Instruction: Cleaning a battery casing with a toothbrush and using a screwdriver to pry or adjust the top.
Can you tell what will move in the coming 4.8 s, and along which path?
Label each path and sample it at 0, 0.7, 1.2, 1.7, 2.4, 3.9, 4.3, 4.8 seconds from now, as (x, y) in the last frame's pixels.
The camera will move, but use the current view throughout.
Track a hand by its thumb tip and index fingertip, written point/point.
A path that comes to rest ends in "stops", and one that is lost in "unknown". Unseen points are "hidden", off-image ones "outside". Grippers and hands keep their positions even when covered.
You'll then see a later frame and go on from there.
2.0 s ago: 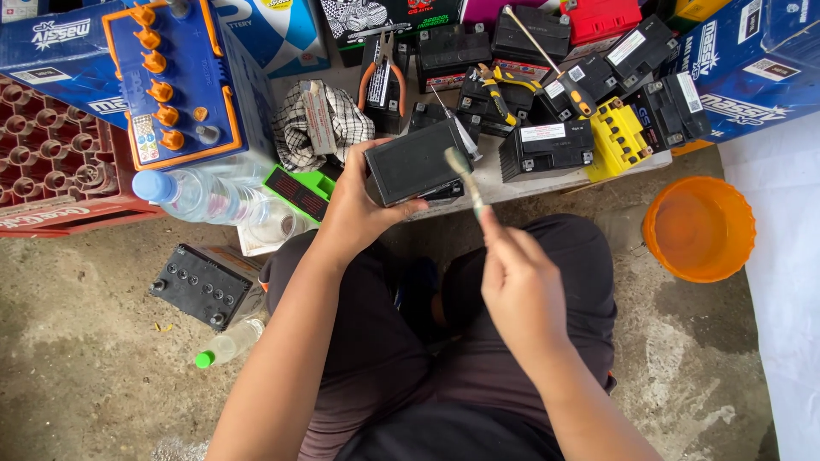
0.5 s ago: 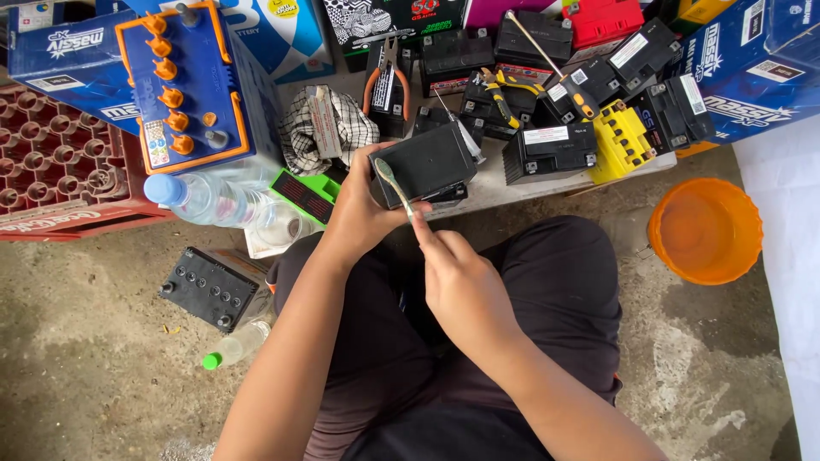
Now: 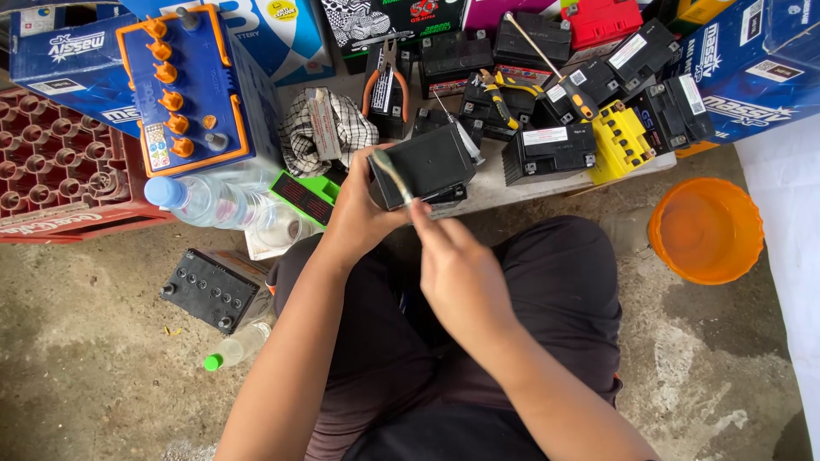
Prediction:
small black motorcycle battery: (422, 166) (420, 168) (421, 168) (422, 168) (419, 166) (441, 162) (426, 166) (422, 170)
white and green toothbrush: (406, 193) (467, 168) (457, 187) (437, 209) (474, 186) (481, 208) (480, 199) (439, 192)
left hand: (425, 213)/(389, 150) (433, 213)/(390, 152) (433, 214)/(390, 153) (433, 213)/(391, 152) (431, 211)/(391, 150) (455, 205)/(418, 131) (442, 208)/(395, 139) (439, 212)/(393, 144)
right hand: (428, 244)/(407, 202) (477, 218)/(465, 176) (472, 237)/(460, 196) (459, 259)/(441, 216) (492, 235)/(480, 194) (491, 255)/(484, 216) (489, 245)/(482, 206) (458, 247)/(442, 203)

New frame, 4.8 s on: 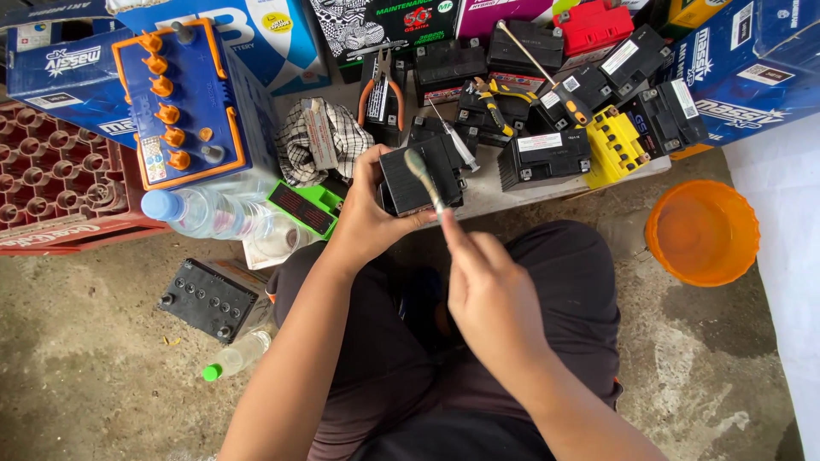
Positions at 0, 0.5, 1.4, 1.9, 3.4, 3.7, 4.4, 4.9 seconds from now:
white and green toothbrush: (437, 201) (429, 202) (426, 244) (419, 206) (468, 233) (468, 179) (471, 172) (455, 216)
right hand: (456, 255)/(440, 211) (448, 255)/(432, 215) (461, 307)/(440, 260) (448, 269)/(430, 216) (495, 295)/(482, 247) (486, 229)/(473, 190) (487, 226)/(475, 189) (482, 277)/(467, 227)

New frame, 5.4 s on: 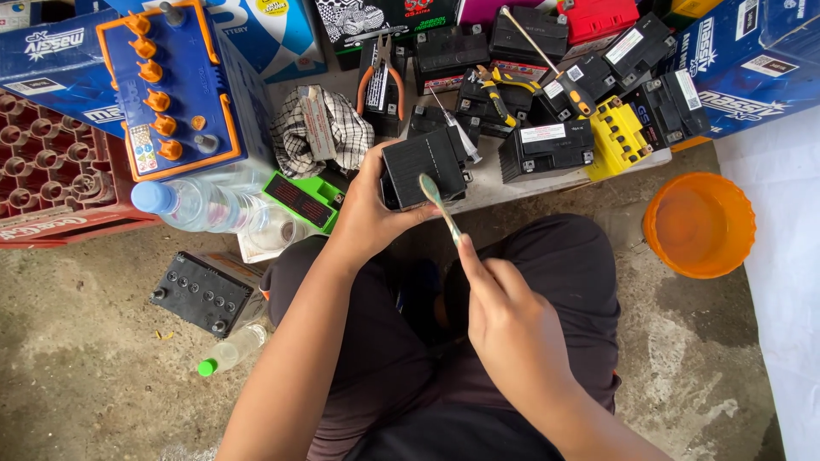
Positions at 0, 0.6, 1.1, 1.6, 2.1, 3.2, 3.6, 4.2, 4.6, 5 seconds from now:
white and green toothbrush: (451, 223) (435, 241) (424, 226) (425, 231) (428, 219) (456, 178) (427, 193) (416, 237) (431, 189) (467, 170)
right hand: (476, 289)/(465, 240) (466, 302)/(449, 254) (455, 289)/(441, 241) (453, 292)/(438, 244) (454, 273)/(436, 230) (475, 231)/(460, 184) (454, 252)/(435, 201) (444, 277)/(422, 243) (451, 245)/(434, 197) (482, 229)/(471, 184)

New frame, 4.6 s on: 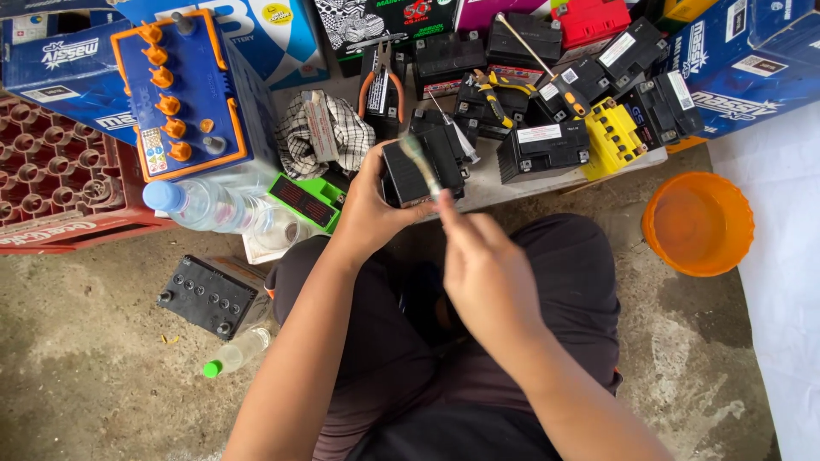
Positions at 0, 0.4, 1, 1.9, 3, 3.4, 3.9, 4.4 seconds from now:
small black motorcycle battery: (423, 168) (421, 168) (423, 167) (420, 165) (424, 167) (421, 167) (439, 164) (441, 162)
white and green toothbrush: (433, 184) (467, 166) (427, 197) (427, 221) (417, 189) (462, 180) (473, 207) (483, 198)
left hand: (439, 210)/(402, 142) (439, 211)/(403, 144) (436, 210)/(401, 141) (442, 210)/(403, 142) (437, 207)/(402, 144) (441, 209)/(403, 143) (462, 207)/(438, 102) (454, 211)/(436, 118)
right hand: (453, 238)/(436, 192) (482, 222)/(471, 179) (451, 253)/(435, 208) (451, 271)/(432, 230) (443, 243)/(420, 197) (480, 227)/(468, 186) (480, 234)/(474, 203) (493, 233)/(488, 203)

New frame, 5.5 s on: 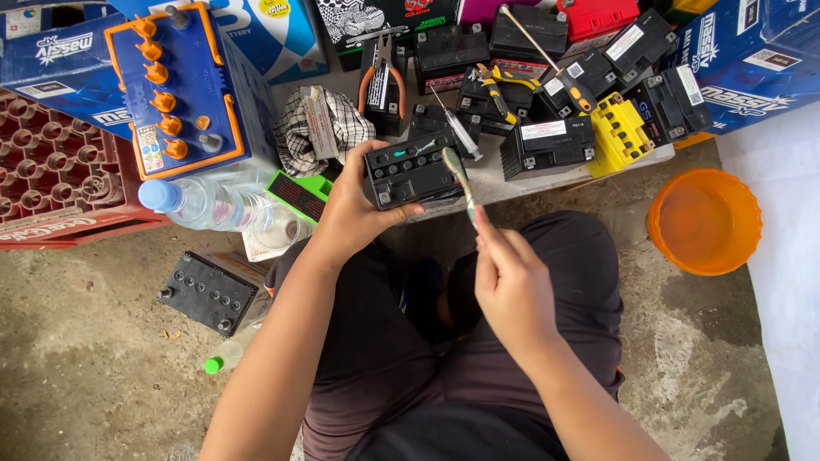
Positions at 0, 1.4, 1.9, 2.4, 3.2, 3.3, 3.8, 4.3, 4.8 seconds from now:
white and green toothbrush: (469, 196) (439, 218) (431, 220) (410, 210) (423, 213) (408, 212) (425, 222) (420, 224) (444, 227)
right hand: (483, 240)/(473, 206) (462, 261)/(445, 227) (458, 261)/(439, 226) (434, 255)/(415, 219) (465, 248)/(436, 224) (446, 248)/(417, 220) (458, 259)/(433, 230) (449, 263)/(426, 231) (481, 261)/(452, 234)

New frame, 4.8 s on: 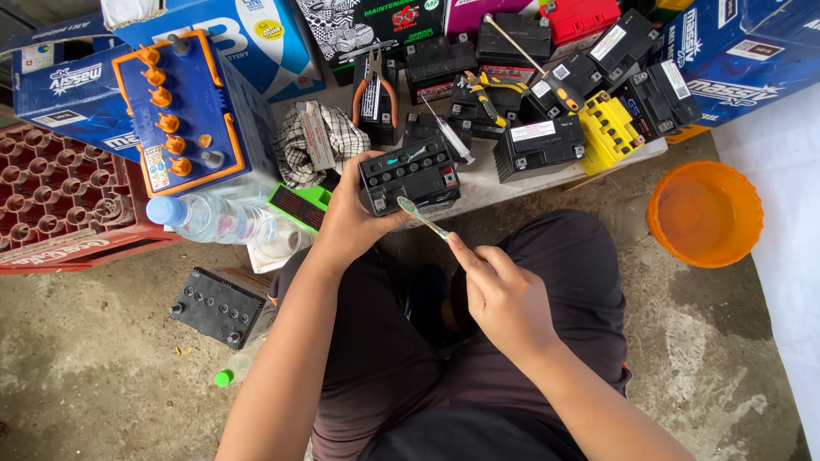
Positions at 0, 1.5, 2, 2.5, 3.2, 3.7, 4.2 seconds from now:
white and green toothbrush: (436, 229) (462, 172) (441, 177) (404, 190) (415, 186) (434, 178) (461, 170)
right hand: (474, 261)/(443, 235) (480, 213)/(465, 178) (462, 219)/(446, 184) (427, 237)/(408, 198) (437, 232)/(422, 195) (451, 228)/(438, 189) (478, 211)/(465, 177)

